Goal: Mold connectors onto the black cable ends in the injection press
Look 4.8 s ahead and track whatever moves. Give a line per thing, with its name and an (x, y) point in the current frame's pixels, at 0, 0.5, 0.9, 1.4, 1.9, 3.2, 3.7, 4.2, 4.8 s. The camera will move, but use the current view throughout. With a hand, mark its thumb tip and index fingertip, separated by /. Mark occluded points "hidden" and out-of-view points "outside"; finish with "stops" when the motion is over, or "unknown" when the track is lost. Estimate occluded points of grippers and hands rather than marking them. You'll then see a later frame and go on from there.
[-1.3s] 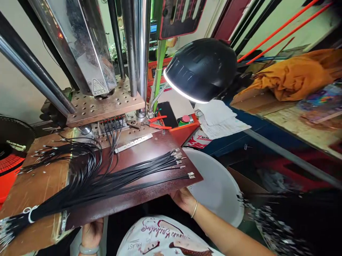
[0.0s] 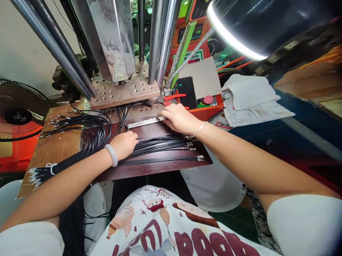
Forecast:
slotted metal jig bar: (146, 122) (159, 118) (151, 126) (142, 135) (144, 133) (144, 133) (145, 133) (148, 134) (148, 134)
bunch of black cables: (152, 142) (164, 132) (151, 135) (126, 125) (130, 129) (150, 150) stops
left hand: (138, 142)/(136, 141) (161, 141)/(150, 139) (147, 125)/(155, 122) (138, 115)/(139, 116) (139, 120)/(141, 119) (135, 128)/(140, 129) (136, 131)/(139, 133) (132, 130)/(138, 130) (138, 131)/(142, 134)
right hand: (164, 120)/(160, 118) (203, 130)/(198, 125) (158, 124)/(147, 123) (150, 134)/(146, 130) (148, 125)/(148, 127) (160, 129)/(158, 132) (160, 130)/(155, 134) (164, 128)/(159, 126) (165, 130)/(161, 132)

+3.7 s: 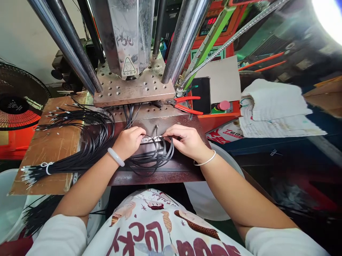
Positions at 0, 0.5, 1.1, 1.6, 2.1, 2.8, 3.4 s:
left hand: (141, 134)/(145, 136) (137, 133)/(144, 134) (144, 135)/(148, 139) (142, 135)/(152, 133) (142, 129)/(143, 131) (141, 142)/(144, 145) (107, 124)/(113, 124)
right hand: (169, 136)/(163, 140) (174, 135)/(168, 132) (175, 136)/(170, 139) (175, 136)/(169, 140) (174, 139)/(169, 139) (177, 139)/(169, 138) (174, 124)/(174, 127)

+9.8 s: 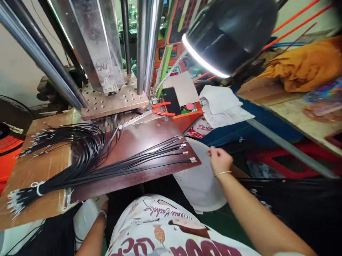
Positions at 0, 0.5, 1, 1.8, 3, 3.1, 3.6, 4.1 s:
slotted metal jig bar: (136, 119) (133, 121) (144, 134) (144, 134) (141, 137) (141, 137) (137, 149) (137, 149)
bunch of black cables: (150, 151) (150, 151) (150, 151) (148, 148) (137, 153) (114, 140) (120, 139) (142, 157)
right hand: (210, 145)/(207, 151) (137, 119)/(138, 121) (163, 161)/(154, 145) (171, 155)/(171, 142) (143, 136)/(140, 133) (146, 136)/(142, 134) (133, 140)/(132, 135) (145, 138)/(143, 140)

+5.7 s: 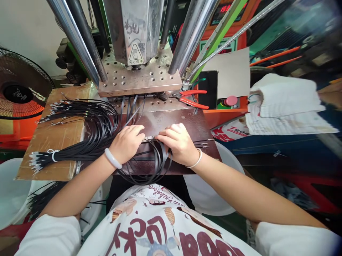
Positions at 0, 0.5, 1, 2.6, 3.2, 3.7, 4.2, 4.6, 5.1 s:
slotted metal jig bar: hidden hidden hidden (136, 79) (136, 79) (129, 84) (142, 102) (146, 105) (150, 108)
slotted metal jig bar: (150, 138) (152, 138) (151, 138) (163, 137) (157, 137) (161, 136) stops
bunch of black cables: (132, 112) (132, 112) (132, 112) (132, 112) (132, 112) (128, 113) (152, 122) (145, 121) (129, 124)
white plastic runner scrap: hidden hidden hidden hidden hidden hidden (147, 95) (140, 85) hidden
left hand: (143, 136)/(145, 137) (143, 135)/(147, 136) (142, 135)/(146, 136) (142, 140)/(143, 138) (139, 139)/(142, 133) (113, 86)/(113, 90) (132, 106)/(129, 102) (130, 107)/(138, 97) (129, 96)/(138, 114)
right hand: (162, 139)/(155, 140) (167, 134)/(165, 138) (168, 140)/(162, 145) (196, 134)/(192, 141) (182, 136)/(172, 139) (162, 88)/(160, 86) (151, 93)/(152, 98) (153, 73)/(148, 85) (221, 126)/(220, 128)

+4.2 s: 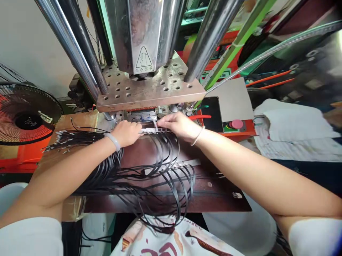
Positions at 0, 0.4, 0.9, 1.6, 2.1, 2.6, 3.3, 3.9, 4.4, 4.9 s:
slotted metal jig bar: (151, 131) (155, 134) (160, 138) stops
slotted metal jig bar: (172, 166) (172, 166) (172, 166) (172, 167) (148, 113) (143, 116) (138, 118) (142, 117) (143, 117) (139, 117)
bunch of black cables: (163, 151) (163, 167) (140, 158) hidden hidden hidden hidden hidden hidden hidden
bunch of black cables: (175, 193) (175, 193) (175, 193) (172, 193) (146, 145) (134, 138) (142, 144) stops
left hand: (140, 133)/(137, 129) (149, 155)/(151, 134) (140, 129)/(149, 146) unknown
right hand: (159, 122)/(160, 126) (171, 122)/(163, 127) (238, 159)/(237, 159) (195, 164)/(190, 160) (170, 118)/(165, 116) (166, 109)/(160, 107) (145, 120)/(139, 112) (147, 116)/(143, 111) (154, 114)/(151, 112) unknown

